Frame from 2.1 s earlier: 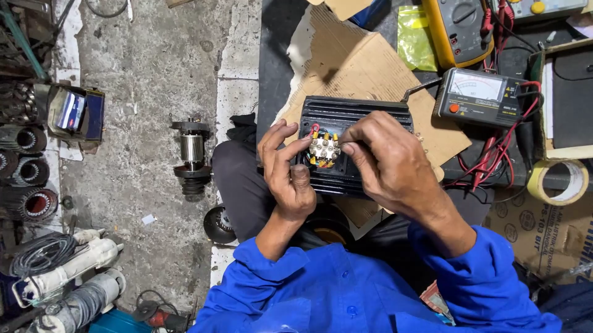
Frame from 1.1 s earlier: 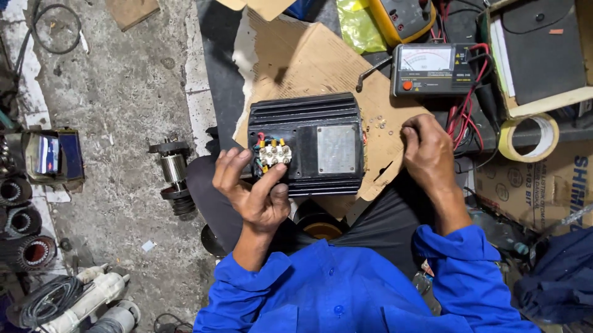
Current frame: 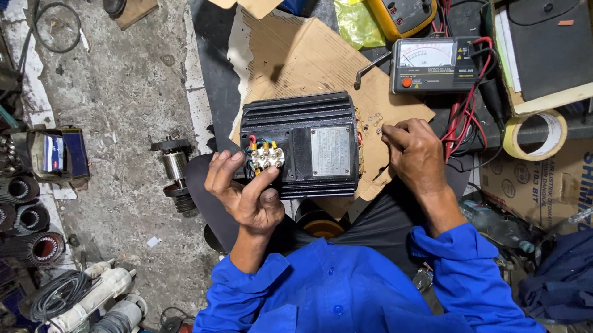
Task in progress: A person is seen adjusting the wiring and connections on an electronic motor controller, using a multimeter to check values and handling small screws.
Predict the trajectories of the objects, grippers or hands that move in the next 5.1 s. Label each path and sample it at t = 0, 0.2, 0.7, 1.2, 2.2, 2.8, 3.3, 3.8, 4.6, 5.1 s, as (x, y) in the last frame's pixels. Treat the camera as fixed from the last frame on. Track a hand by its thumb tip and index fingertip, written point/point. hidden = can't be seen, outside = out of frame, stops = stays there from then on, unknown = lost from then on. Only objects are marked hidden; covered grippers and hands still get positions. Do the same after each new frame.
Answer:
small metal nut: hidden hidden hidden hidden hidden (373, 127) (273, 156) (261, 152) (257, 157) (249, 159)
right hand: (385, 135)/(384, 131) (380, 133)/(380, 131) (386, 131)/(386, 131) (381, 131)/(377, 132) (300, 148)/(297, 147) (379, 127)/(377, 126) (278, 153)/(281, 153) (270, 151)/(267, 149) (266, 158)/(265, 155) (258, 151)/(258, 155)

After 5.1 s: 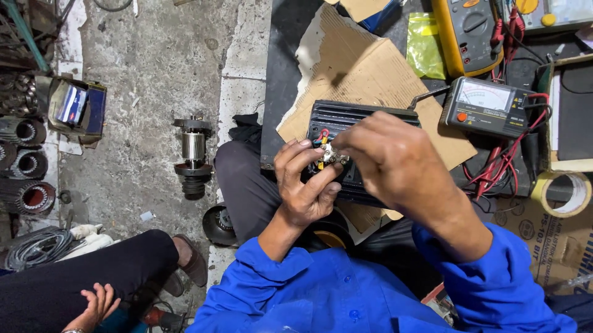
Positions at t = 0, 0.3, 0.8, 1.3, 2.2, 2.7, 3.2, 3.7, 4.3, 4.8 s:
right hand: (344, 142)/(339, 146) (336, 147)/(343, 156) (341, 151)/(345, 158) (461, 134)/(454, 124) (431, 138)/(434, 138) (328, 147)/(336, 147) (323, 144)/(323, 138) (332, 155)/(333, 143) (411, 135)/(407, 130) (438, 153)/(435, 143)

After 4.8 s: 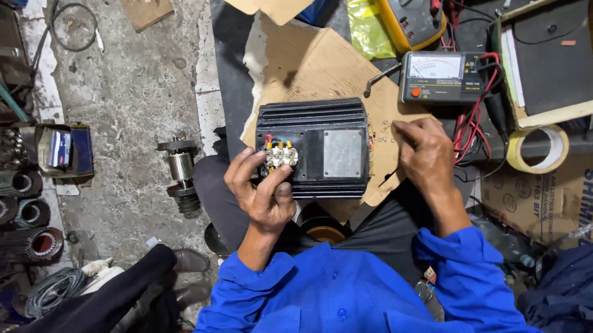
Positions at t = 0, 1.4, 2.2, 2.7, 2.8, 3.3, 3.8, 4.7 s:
small metal nut: hidden hidden (398, 130) (278, 155) (271, 155) (262, 153) (261, 156) (260, 160)
left hand: (286, 188)/(289, 165) (283, 188)/(287, 168) (275, 191)/(282, 169) stops
right hand: (399, 134)/(394, 125) (392, 128)/(388, 130) (405, 132)/(401, 125) (284, 155)/(283, 148) (277, 156)/(273, 146) (281, 153)/(268, 147) (280, 156)/(269, 152) (271, 159)/(264, 157)

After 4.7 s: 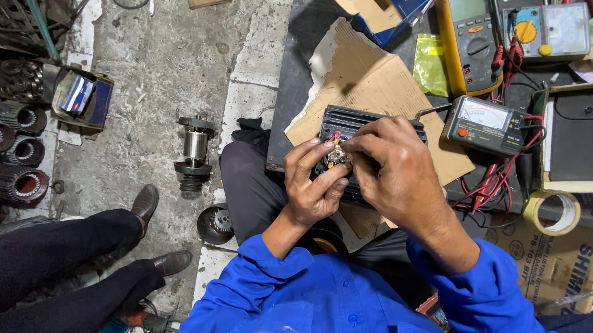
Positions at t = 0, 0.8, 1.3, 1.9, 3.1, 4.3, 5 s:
small brass link plate: hidden hidden hidden hidden (440, 148) (350, 152) (345, 152)
right hand: (350, 150)/(344, 146) (398, 138)/(393, 128) (430, 172)/(432, 165) (408, 166)/(412, 170) (446, 148)/(451, 145) (359, 152)/(357, 147) (469, 152)/(465, 141)

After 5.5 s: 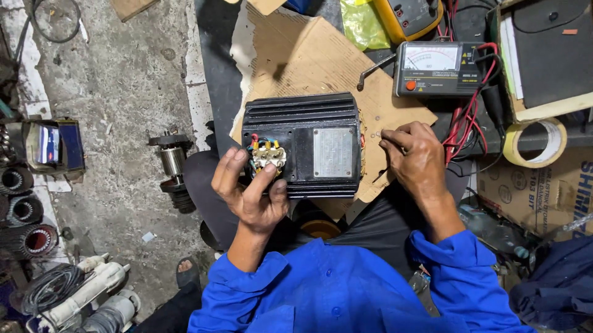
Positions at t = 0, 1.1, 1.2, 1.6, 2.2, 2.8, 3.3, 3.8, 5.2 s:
left hand: (283, 185)/(274, 166) (283, 184)/(272, 166) (284, 184)/(273, 167) (282, 185)/(271, 167) (278, 186)/(272, 168) (279, 186)/(266, 160) (289, 183)/(274, 155) (290, 183)/(274, 156) (282, 182)/(258, 162)
right hand: (384, 141)/(383, 134) (395, 132)/(394, 131) (394, 133)/(395, 132) (382, 138)/(380, 138) (387, 140)/(387, 139) (388, 139)/(390, 138) (388, 137)/(384, 131) (389, 130)/(386, 128) (391, 131)/(389, 130)

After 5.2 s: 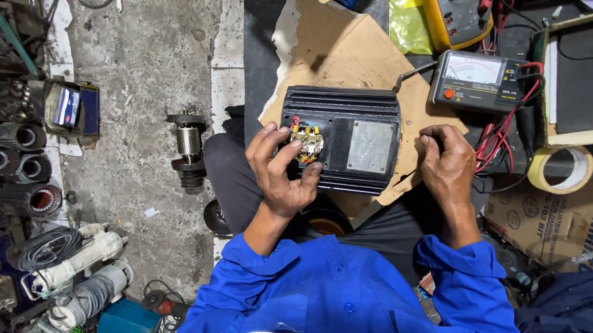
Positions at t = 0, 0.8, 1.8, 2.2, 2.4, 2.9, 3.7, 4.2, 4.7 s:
small metal washer: hidden (431, 137) (431, 135) (436, 132) (427, 133) (320, 141) (312, 137) (313, 136) (311, 141)
right hand: (424, 135)/(423, 134) (438, 132)/(435, 131) (438, 135)/(433, 133) (442, 132)/(438, 130) (437, 133)/(430, 130) (325, 140)/(324, 138) (322, 137)/(318, 141) (320, 137)/(318, 138) (323, 145)/(313, 137)

